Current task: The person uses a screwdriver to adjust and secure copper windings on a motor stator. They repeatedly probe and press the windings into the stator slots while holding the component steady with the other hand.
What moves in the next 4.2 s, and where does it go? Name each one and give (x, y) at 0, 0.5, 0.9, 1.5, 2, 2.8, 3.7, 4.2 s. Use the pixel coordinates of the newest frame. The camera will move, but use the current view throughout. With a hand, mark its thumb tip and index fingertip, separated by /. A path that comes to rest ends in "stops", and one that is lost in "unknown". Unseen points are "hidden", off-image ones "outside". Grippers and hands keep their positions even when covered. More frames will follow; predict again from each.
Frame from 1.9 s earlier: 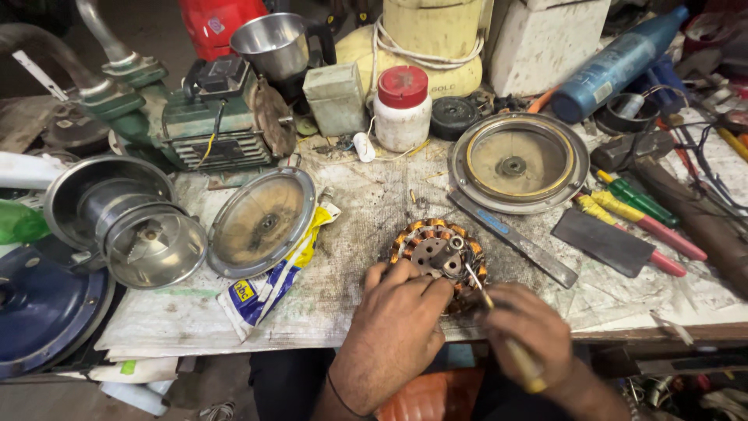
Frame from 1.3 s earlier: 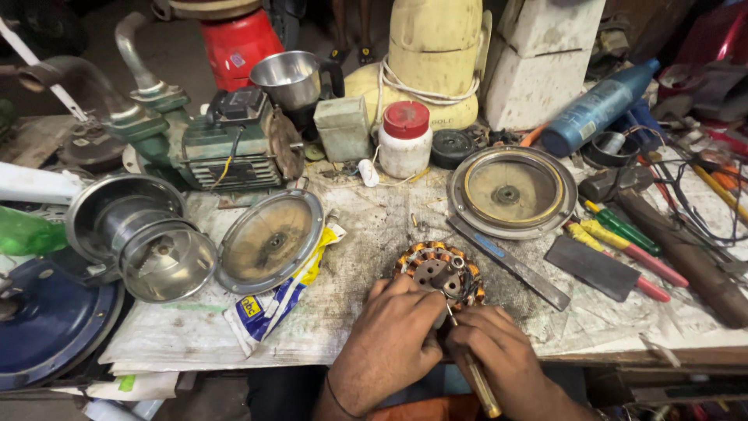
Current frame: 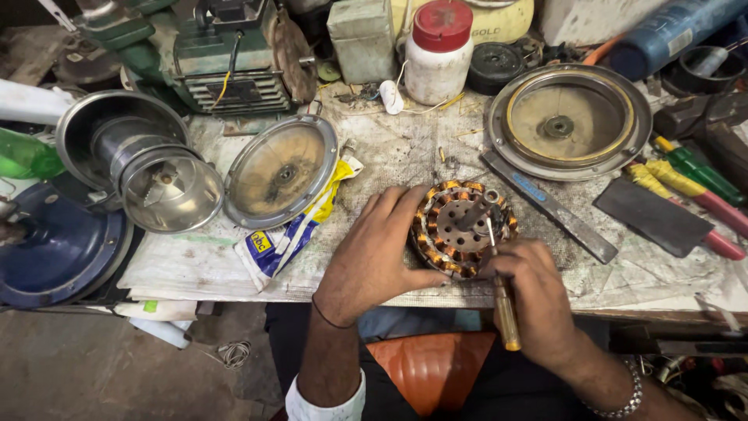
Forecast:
screwdriver with amber handle: (500, 284) (515, 278) (533, 274) (514, 273) (565, 293) (537, 288) (512, 306) (484, 328)
left hand: (443, 283)/(423, 183) (451, 284)/(417, 198) (455, 296)/(408, 224) (440, 279)/(431, 240) (463, 291)/(452, 253) (450, 282)/(458, 252) (451, 282)/(454, 245) (444, 276)/(454, 243)
right hand: (498, 289)/(493, 265) (506, 268)/(506, 259) (491, 270)/(522, 251) (478, 281)/(505, 254) (544, 286)/(558, 263) (498, 286)/(515, 270) (483, 295)/(493, 285) (466, 320)/(468, 313)

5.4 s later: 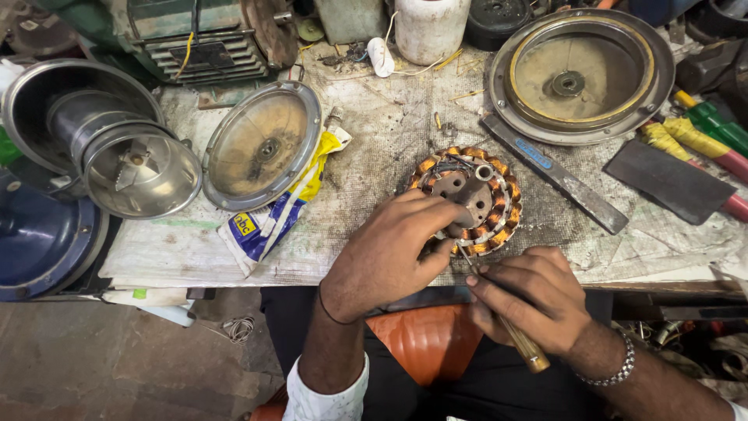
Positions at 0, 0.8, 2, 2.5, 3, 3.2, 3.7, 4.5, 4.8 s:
screwdriver with amber handle: (500, 308) (503, 309) (520, 250) (498, 250) (523, 255) (514, 257) stops
left hand: (450, 247)/(462, 223) (447, 259)/(461, 220) (476, 248)/(481, 204) (478, 251)/(475, 218) (466, 239)/(466, 209) (471, 245)/(468, 212) (460, 259)/(465, 209) (462, 254)/(476, 209) (463, 258)/(479, 213)
right hand: (476, 288)/(475, 279) (477, 290)/(483, 283) (491, 253)/(496, 234) (492, 256)/(491, 232) (502, 243)/(503, 234) (484, 257)/(497, 243) (489, 258)/(496, 241) (486, 265)/(498, 237) (484, 264)/(500, 245)

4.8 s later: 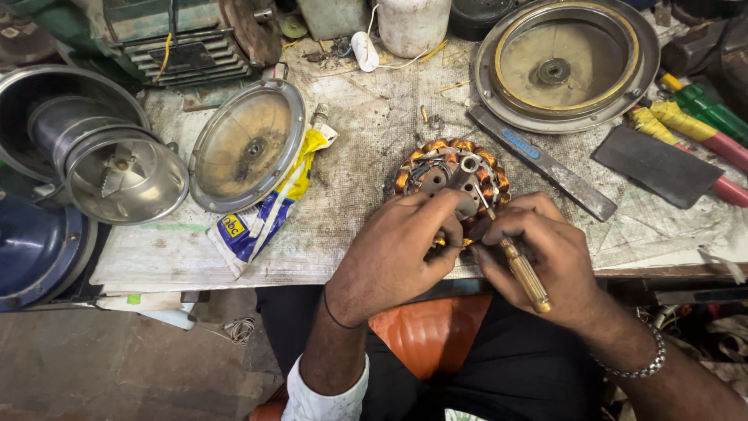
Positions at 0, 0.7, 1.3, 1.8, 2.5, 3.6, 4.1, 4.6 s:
left hand: (456, 251)/(469, 205) (460, 246)/(460, 207) (419, 260)/(424, 222) (432, 254)/(433, 237) (431, 255)/(432, 241) (446, 247)/(446, 224) (450, 243)/(458, 214) (458, 249)/(463, 222)
right hand: (478, 256)/(493, 236) (481, 256)/(493, 241) (481, 257)/(492, 243) (480, 255)/(493, 242) (476, 255)/(490, 241) (461, 256)/(490, 235) (467, 254)/(494, 237) (476, 246)/(487, 234)

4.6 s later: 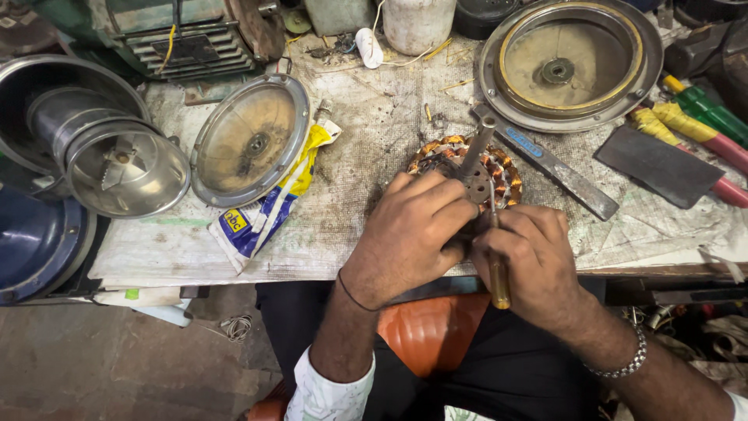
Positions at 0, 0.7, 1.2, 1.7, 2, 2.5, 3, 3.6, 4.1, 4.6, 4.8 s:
screwdriver with amber handle: (496, 243) (502, 243) (507, 239) (512, 242) (512, 244) (506, 245) (509, 240) (507, 243) (510, 244) (513, 238) (515, 236)
left hand: (459, 247)/(465, 220) (459, 245)/(464, 226) (463, 243)/(467, 227) (464, 245)/(481, 216) (461, 237)/(472, 217) (472, 241)/(477, 228) (457, 237)/(470, 216) (455, 236)/(465, 218) (471, 233)/(473, 214) (454, 245)/(454, 201) (444, 239)/(450, 214)
right hand: (477, 244)/(489, 232) (472, 251)/(493, 230) (473, 246)/(498, 226) (476, 243)/(503, 231) (474, 245)/(505, 231) (469, 253)/(498, 230) (472, 247)/(501, 229) (472, 249)/(498, 230) (477, 242)/(502, 230) (475, 239)/(507, 222) (484, 237)/(509, 223)

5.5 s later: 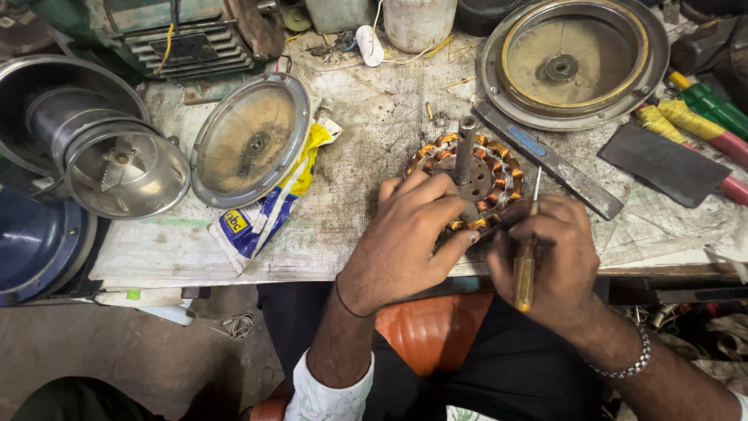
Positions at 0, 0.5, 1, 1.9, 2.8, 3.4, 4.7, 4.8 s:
screwdriver with amber handle: (529, 240) (528, 243) (523, 246) (511, 244) stops
left hand: (470, 241)/(467, 215) (470, 241)/(470, 220) (474, 238)/(471, 219) (475, 233)/(487, 195) (463, 241)/(471, 213) (464, 240)/(476, 221) stops
right hand: (492, 236)/(522, 221) (492, 240)/(524, 228) (489, 241)/(517, 231) (481, 243)/(504, 232) stops

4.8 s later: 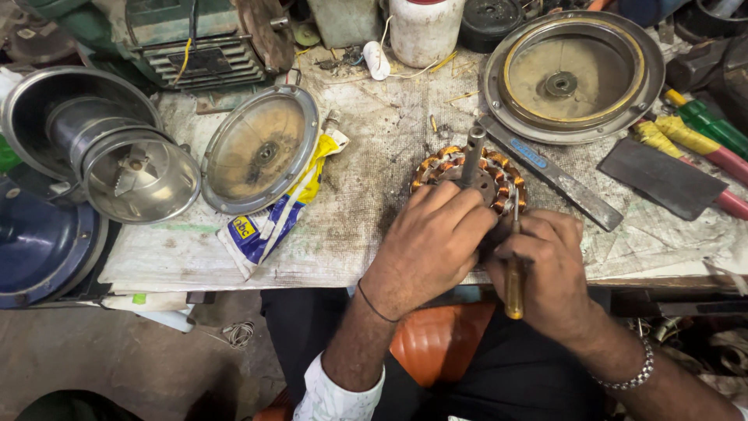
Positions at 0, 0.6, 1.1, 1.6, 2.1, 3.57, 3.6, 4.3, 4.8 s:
screwdriver with amber handle: (514, 253) (513, 255) (516, 247) (518, 248) (519, 250) (506, 258) (504, 259) (496, 263) (501, 268)
left hand: (475, 238)/(481, 227) (471, 243)/(481, 217) (476, 244)/(482, 225) (475, 248)/(483, 221) (474, 244)/(481, 222) (470, 251)/(475, 228) (469, 247)/(474, 229) (457, 239)/(463, 234) (473, 238)/(474, 231)
right hand: (487, 254)/(506, 241) (488, 249)/(507, 243) (490, 251)/(511, 232) (488, 249)/(513, 233) (489, 250)/(514, 237) (488, 253)/(500, 245) (487, 254)/(499, 247) (488, 262)/(493, 248) (490, 263)/(497, 252)

